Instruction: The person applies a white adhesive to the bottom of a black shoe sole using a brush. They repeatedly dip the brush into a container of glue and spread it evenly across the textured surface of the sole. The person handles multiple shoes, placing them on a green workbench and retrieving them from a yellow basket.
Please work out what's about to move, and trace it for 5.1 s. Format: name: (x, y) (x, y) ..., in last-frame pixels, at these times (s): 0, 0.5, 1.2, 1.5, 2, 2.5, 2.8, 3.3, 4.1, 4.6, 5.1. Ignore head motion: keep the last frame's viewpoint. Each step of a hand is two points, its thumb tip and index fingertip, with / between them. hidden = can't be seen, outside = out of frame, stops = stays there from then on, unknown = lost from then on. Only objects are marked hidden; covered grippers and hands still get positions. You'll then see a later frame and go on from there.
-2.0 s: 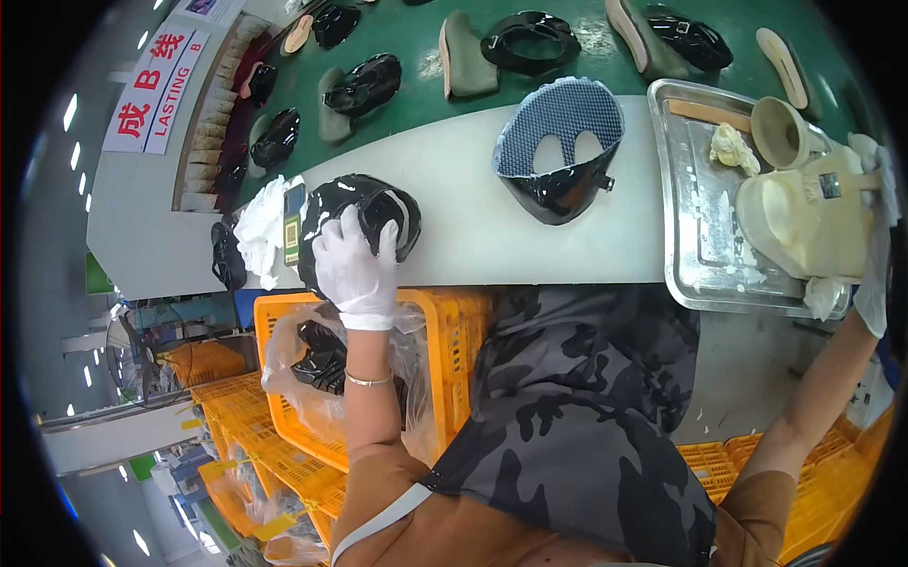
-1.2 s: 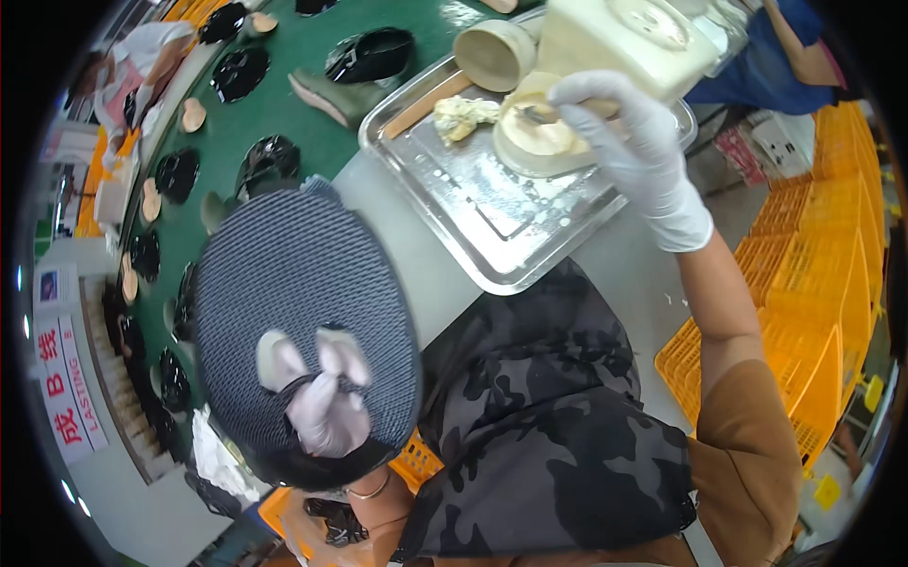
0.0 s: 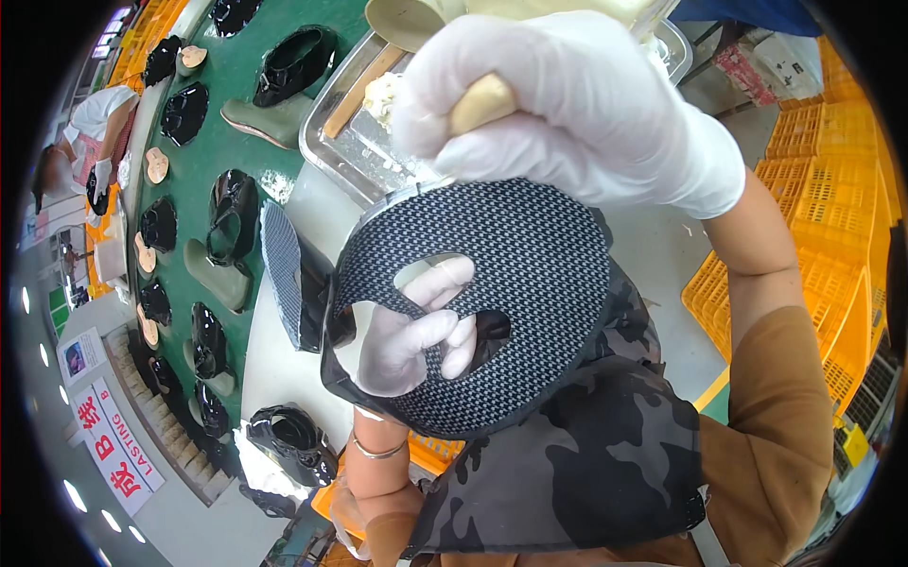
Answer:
glossy black shoe upper with mesh lining: (468, 305) (432, 292) (444, 277) (429, 286) (391, 260) (366, 262) (358, 274) (346, 328) (324, 306) (348, 243) (335, 250)
wooden-handled glue brush: (475, 113) (530, 74) (448, 61) (502, 74) (591, 89) (562, 92) (561, 149) (580, 237) (503, 148) (533, 103) (542, 109)
left hand: (446, 327)/(471, 268) (422, 320)/(418, 263) (447, 329)/(418, 266) (435, 337)/(400, 282) (422, 299)/(352, 274) (393, 275)/(328, 282) (389, 245)/(352, 230) (367, 316)/(352, 327) (355, 306)/(311, 341) (371, 273)/(322, 231) (374, 280)/(308, 249)
right hand: (386, 123)/(428, 130) (479, 76)/(463, 52) outside (528, 7)/outside (622, 50)/(597, 31) (600, 49)/(586, 20) (560, 114)/(553, 76) (585, 192)/(571, 122) (502, 151)/(515, 106) (568, 109)/(579, 87) (651, 158)/(667, 115)

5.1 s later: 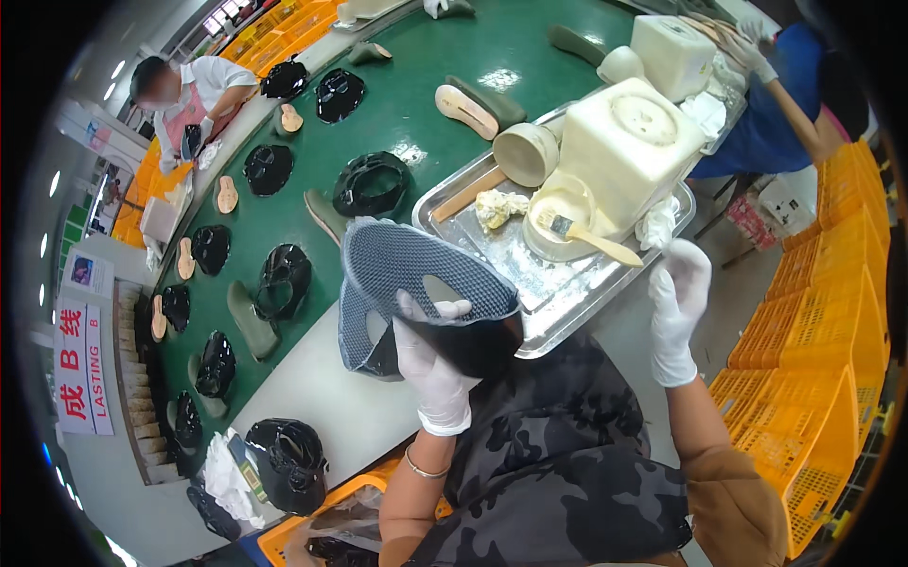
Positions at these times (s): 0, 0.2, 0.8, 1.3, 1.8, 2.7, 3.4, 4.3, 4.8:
glossy black shoe upper with mesh lining: (433, 295) (465, 269) (495, 267) (481, 290) (484, 315) (513, 351) (506, 370) (469, 335) (493, 333)
crumpled white rag: (658, 224) (658, 224) (658, 224) (658, 224) (666, 223) (604, 205) (535, 266) (641, 226) (640, 223)
left hand: (456, 325)/(409, 287) (489, 334)/(430, 279) (515, 337)/(463, 286) (485, 347)/(445, 296) (437, 356)/(434, 307) (461, 405)/(494, 369) (455, 407)/(474, 384) (429, 366)/(426, 339) (448, 371)/(453, 340)
right hand: (654, 272)/(668, 246) (600, 331)/(595, 293) (572, 336)/(535, 318) (543, 364)/(522, 310) (676, 236)/(689, 217) (614, 225)/(606, 194) (533, 294)/(527, 259) (643, 234)/(658, 216) (646, 239)/(655, 215)

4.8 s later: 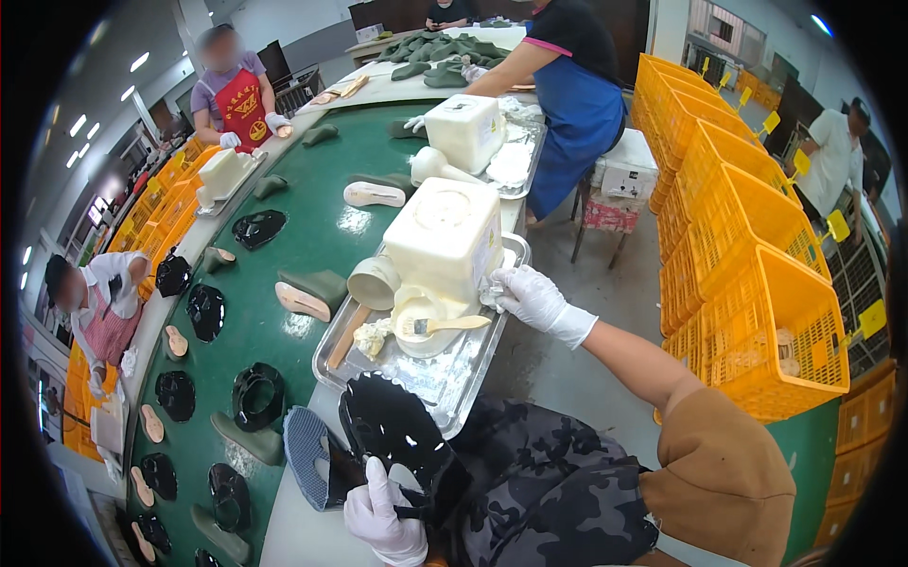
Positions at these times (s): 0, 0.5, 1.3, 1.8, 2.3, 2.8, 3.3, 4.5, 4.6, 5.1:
glossy black shoe upper with mesh lining: (402, 442) (379, 473) (353, 482) (360, 483) (361, 471) (362, 469) (331, 427) (347, 370) (347, 369) (356, 371)
left hand: (388, 486)/(371, 460) (355, 494)/(332, 470) (368, 507)/(325, 492) (395, 495)/(367, 488) (418, 494)/(334, 490) (402, 493)/(330, 488) (385, 440)/(333, 436) (386, 373)/(345, 360) (385, 373)/(345, 361) (406, 379)/(368, 361)
right hand: (500, 302)/(497, 279) (507, 290)/(507, 257) (433, 509)/(410, 475) (438, 510)/(404, 453) (432, 493)/(411, 435) (437, 492)/(413, 432) (424, 469)/(394, 400) (425, 409)/(400, 355) (426, 408)/(400, 357) (435, 408)/(414, 354)

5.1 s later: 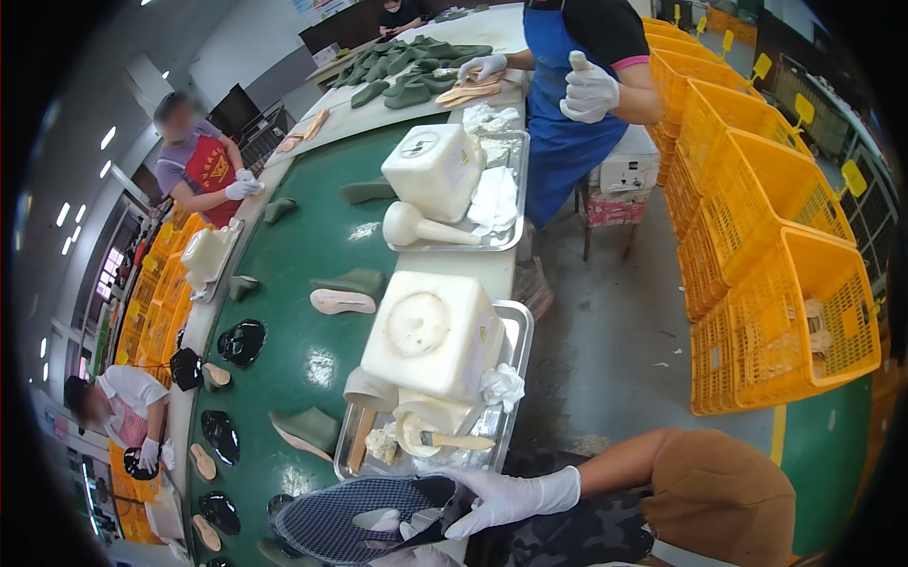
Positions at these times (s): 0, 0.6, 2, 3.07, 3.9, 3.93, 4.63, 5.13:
glossy black shoe upper with mesh lining: (369, 517) (376, 525) (376, 564) (277, 454) (292, 432) stops
left hand: (414, 525)/(376, 514) (430, 539)/(360, 545) outside/(376, 558) (436, 565)/(418, 553) (448, 561)/(431, 553) (448, 562)/(431, 554) (439, 565)/(423, 557) (439, 558)/(422, 549)
right hand: (449, 533)/(423, 473) (446, 530)/(421, 481) (448, 515)/(443, 529) (322, 424)/(326, 428) (323, 433)/(324, 422) (321, 435)/(322, 424) (328, 303)/(332, 298) (340, 385)/(335, 372)

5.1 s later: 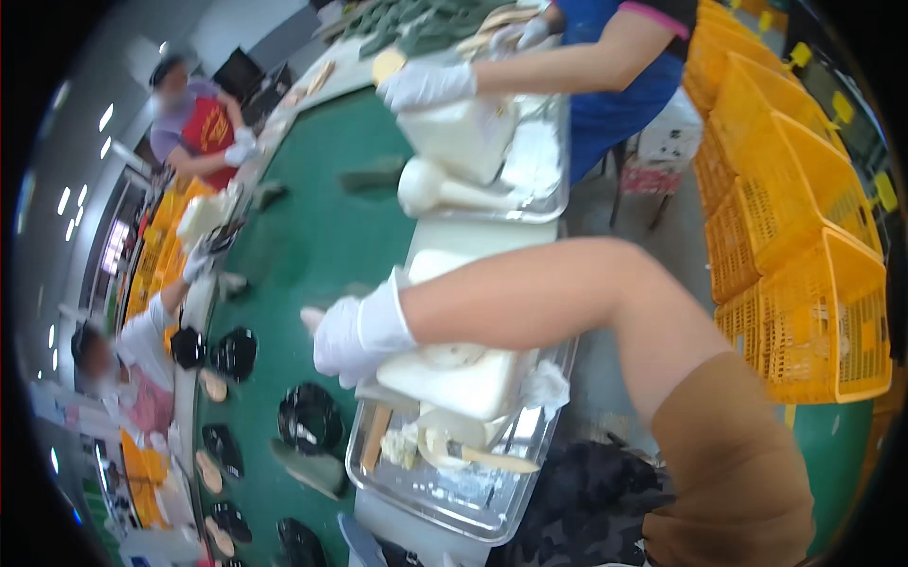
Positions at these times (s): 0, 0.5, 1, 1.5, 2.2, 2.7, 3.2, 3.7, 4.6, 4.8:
left hand: (461, 556)/(445, 548) outside/(456, 551) (473, 566)/(454, 549) (474, 562)/(455, 548) (471, 560)/(454, 548) (460, 556)/(447, 545) stops
right hand: (356, 378)/(350, 360) (370, 391)/(374, 376) (363, 391)/(363, 375) (367, 395)/(372, 377) (362, 389)/(372, 370) stops

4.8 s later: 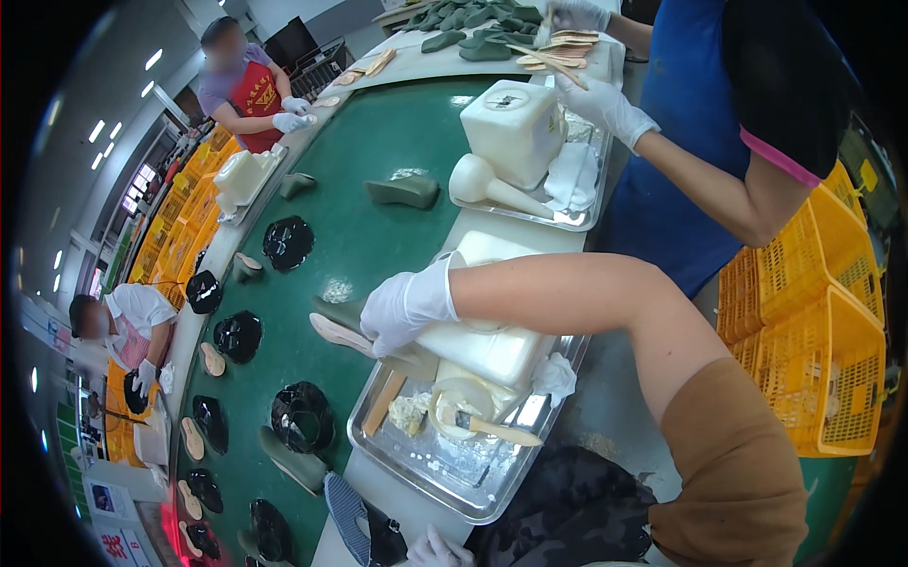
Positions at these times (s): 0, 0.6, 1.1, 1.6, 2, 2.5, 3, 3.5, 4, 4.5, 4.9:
right hand: (381, 352)/(387, 340) (383, 354)/(389, 341) (385, 352)/(390, 342) (386, 350)/(390, 340) (386, 350)/(390, 340) (385, 351)/(390, 340) (384, 351)/(390, 340) (384, 351)/(391, 340) (385, 351)/(392, 340) (383, 350)/(383, 336) (345, 181)/(365, 113)

